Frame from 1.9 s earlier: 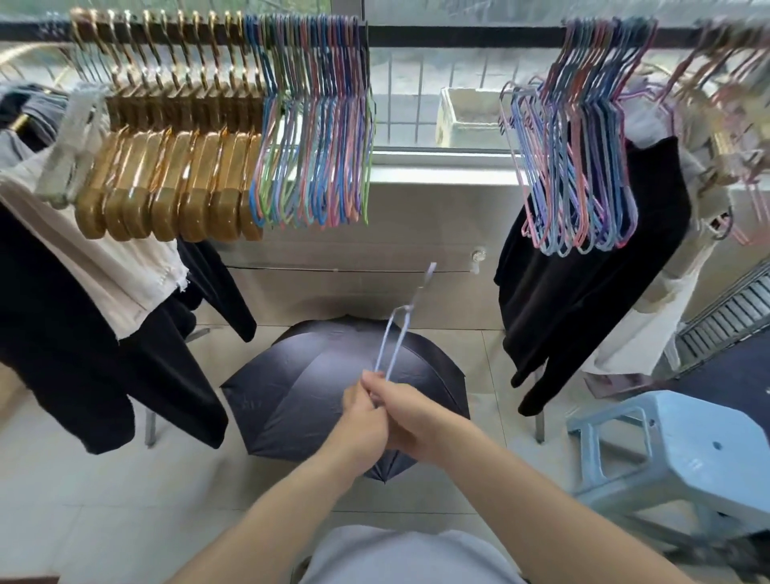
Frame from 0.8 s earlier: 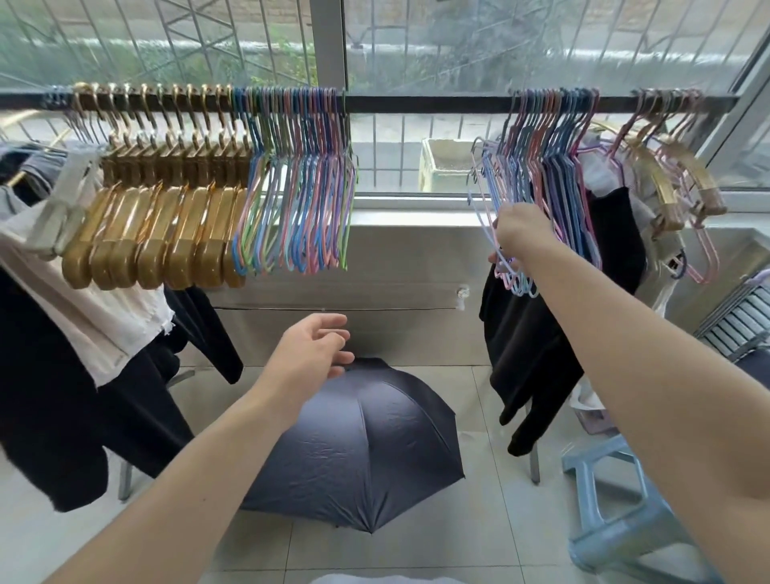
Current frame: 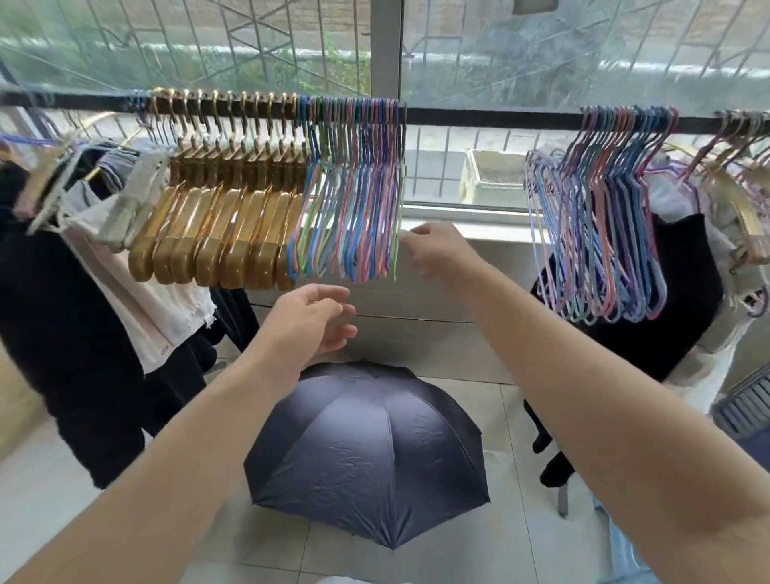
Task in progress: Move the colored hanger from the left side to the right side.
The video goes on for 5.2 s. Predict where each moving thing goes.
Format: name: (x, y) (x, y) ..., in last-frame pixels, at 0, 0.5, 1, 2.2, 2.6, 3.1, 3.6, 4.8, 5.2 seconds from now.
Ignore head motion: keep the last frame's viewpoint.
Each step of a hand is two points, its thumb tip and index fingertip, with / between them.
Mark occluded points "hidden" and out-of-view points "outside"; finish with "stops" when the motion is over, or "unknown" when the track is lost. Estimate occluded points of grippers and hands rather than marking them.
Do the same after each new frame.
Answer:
green wire hanger: (399, 217) (410, 200) (436, 213) (385, 414) (362, 423) (406, 396) (526, 261) (546, 206) (537, 229)
purple wire hanger: hidden hidden hidden hidden hidden hidden hidden (406, 194) (389, 196)
left hand: (331, 308)/(347, 298) (305, 305)/(322, 296) (313, 325)/(331, 319) (279, 452)/(280, 479) (322, 439)/(322, 458) (440, 489)/(430, 444) (394, 358)/(405, 341) (372, 292)/(379, 287) (322, 254)/(333, 251)
right hand: (398, 234)/(403, 250) (416, 240)/(420, 222) (465, 199)/(457, 193) (508, 381)/(494, 373) (474, 435)/(472, 441) (406, 429)/(395, 428) (543, 299)/(526, 308) (545, 237)/(544, 219) (387, 237)/(393, 244)

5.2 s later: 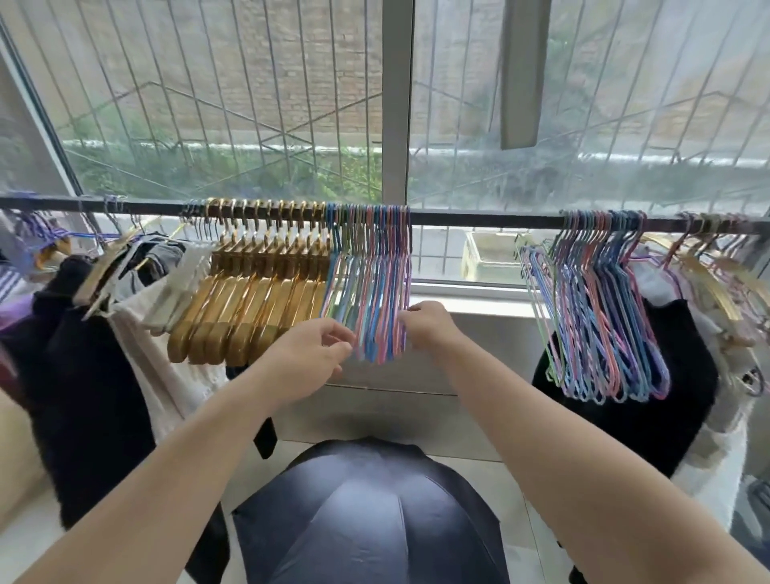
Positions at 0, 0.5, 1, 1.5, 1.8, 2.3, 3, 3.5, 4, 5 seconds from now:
purple wire hanger: (405, 289) (416, 276) (456, 337) (398, 494) (407, 475) (438, 486) (538, 298) (547, 305) (541, 290) hidden
pale pink wire hanger: hidden hidden hidden hidden hidden hidden hidden (415, 296) (415, 296) (418, 273)
left hand: (348, 341)/(358, 338) (331, 336)/(341, 333) (365, 386)/(375, 385) (348, 513)/(342, 520) (308, 518)/(321, 532) (400, 552)/(410, 512) (403, 394)/(409, 386) (403, 401)/(413, 400) (379, 388)/(386, 395) (330, 244)/(312, 262)
right hand: (403, 321)/(409, 328) (431, 294)/(425, 272) (484, 324)/(480, 319) (480, 443)/(465, 447) (522, 464)/(512, 462) (403, 492)/(401, 517) (546, 296)/(533, 318) (574, 318)/(561, 325) (490, 312)/(482, 321) (446, 252)/(433, 252)

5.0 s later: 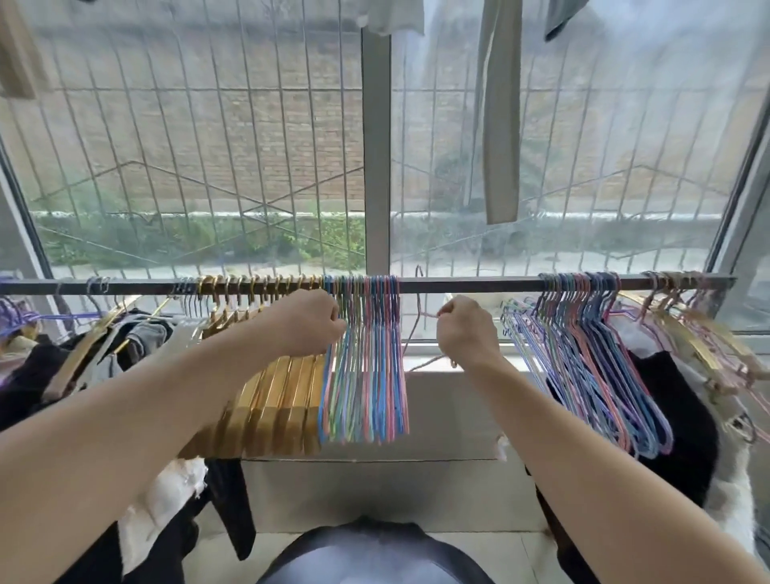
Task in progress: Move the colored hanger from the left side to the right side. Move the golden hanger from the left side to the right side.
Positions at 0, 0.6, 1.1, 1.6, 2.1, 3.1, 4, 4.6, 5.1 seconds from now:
pale pink wire hanger: (427, 343) (477, 411) (550, 440) (470, 382) (448, 356) (512, 355) stops
pink wire hanger: hidden hidden hidden hidden hidden (404, 365) (404, 365) (398, 349) (419, 340)
left hand: (341, 318)/(323, 338) (436, 439)/(439, 442) (479, 471)/(481, 500) unknown
right hand: (452, 320)/(438, 321) (523, 363)/(519, 371) (703, 370)/(709, 383) (495, 376)/(483, 388) (485, 363)/(477, 367) (517, 345)/(512, 358) (454, 351)/(455, 359) (412, 364)/(410, 347) (451, 328)/(444, 323)

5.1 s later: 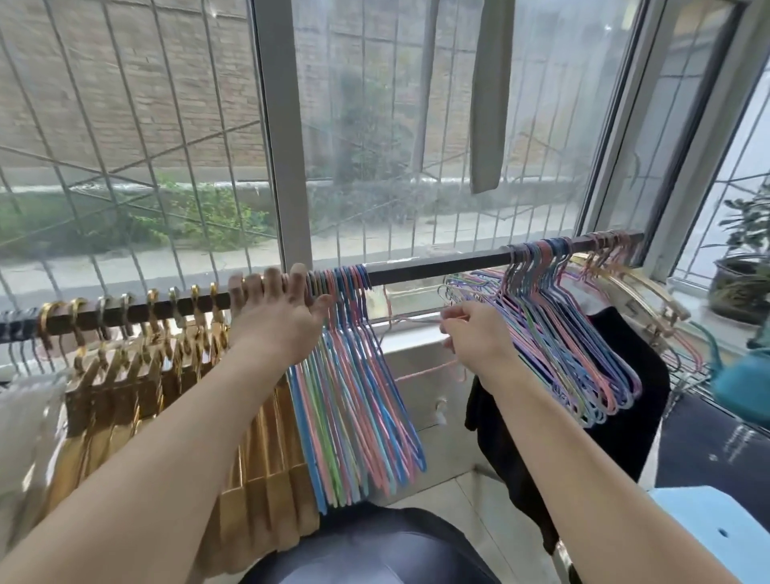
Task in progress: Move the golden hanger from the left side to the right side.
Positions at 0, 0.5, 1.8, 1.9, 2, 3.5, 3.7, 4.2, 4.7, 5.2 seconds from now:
pink wire hanger: (415, 347) (480, 422) (493, 410) (487, 418) (505, 417) (502, 341) stops
violet wire hanger: hidden hidden hidden hidden (394, 371) (394, 371) (389, 365) (410, 362) (421, 318) (489, 456)
left hand: (325, 293)/(302, 278) (326, 297)/(299, 278) (454, 261)/(454, 307) (414, 255)/(398, 280) (346, 262)/(321, 258) (333, 274)/(303, 277) stops
right hand: (453, 327)/(442, 321) (534, 307)/(530, 313) (465, 347)/(454, 346) (494, 356)/(480, 360) (503, 354)/(490, 357) (377, 342)/(380, 352) (376, 349)/(379, 355) (454, 385)/(447, 365) (483, 239)/(465, 238) (479, 355)/(471, 352)

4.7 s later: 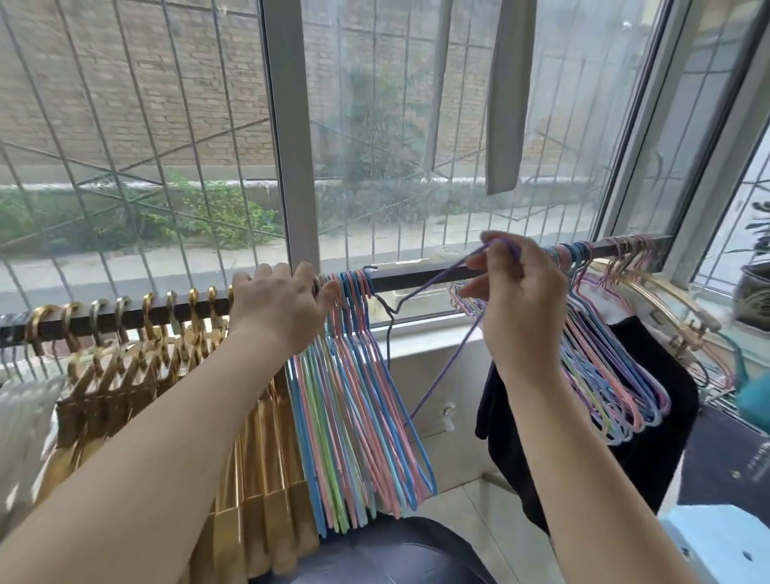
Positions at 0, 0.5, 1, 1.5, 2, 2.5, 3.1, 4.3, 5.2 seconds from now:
violet wire hanger: (431, 331) (503, 479) (611, 548) outside outside (547, 534) (521, 356) (516, 349) (518, 373)
left hand: (335, 278)/(304, 282) (333, 277)/(300, 281) (565, 468)/(560, 426) outside (502, 534)/(491, 545) (512, 428)/(505, 385) (346, 289)/(317, 267) (341, 287)/(312, 267) (338, 288)/(309, 267)
right hand: (500, 242)/(480, 240) (492, 366)/(483, 362) (588, 352)/(572, 356) (634, 423)/(620, 436) (544, 505)/(523, 482) (534, 485)/(519, 491) (520, 300)/(522, 310) (513, 292)/(508, 293) (393, 398)/(393, 390)

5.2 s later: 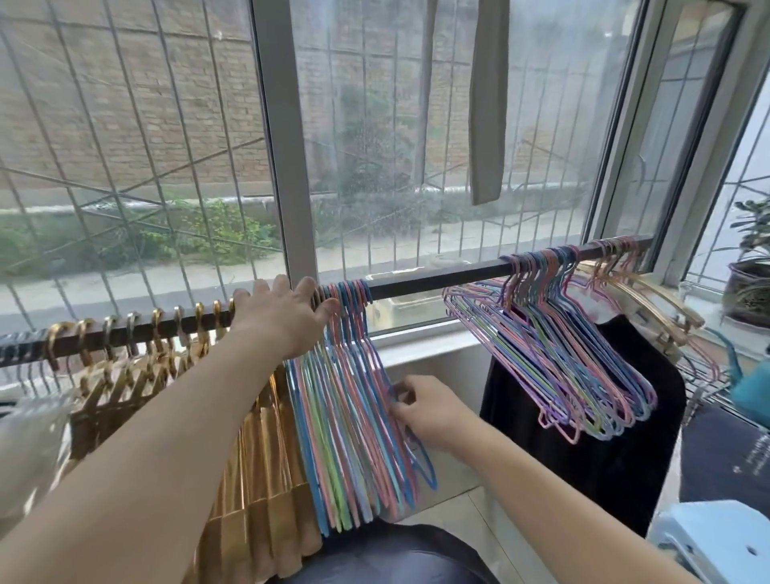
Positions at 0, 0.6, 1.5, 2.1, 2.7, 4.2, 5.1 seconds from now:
blue wire hanger: (397, 403) (423, 362) outside outside outside (486, 351) (508, 364)
left hand: (335, 298)/(307, 280) (334, 301)/(305, 282) outside outside outside/(481, 555) (316, 292)/(290, 285) (316, 293)/(289, 286)
right hand: (391, 402)/(391, 394) (494, 335)/(474, 326) (531, 506)/(529, 531) (615, 500)/(607, 521) outside (486, 305)/(483, 306) (477, 295)/(480, 302)

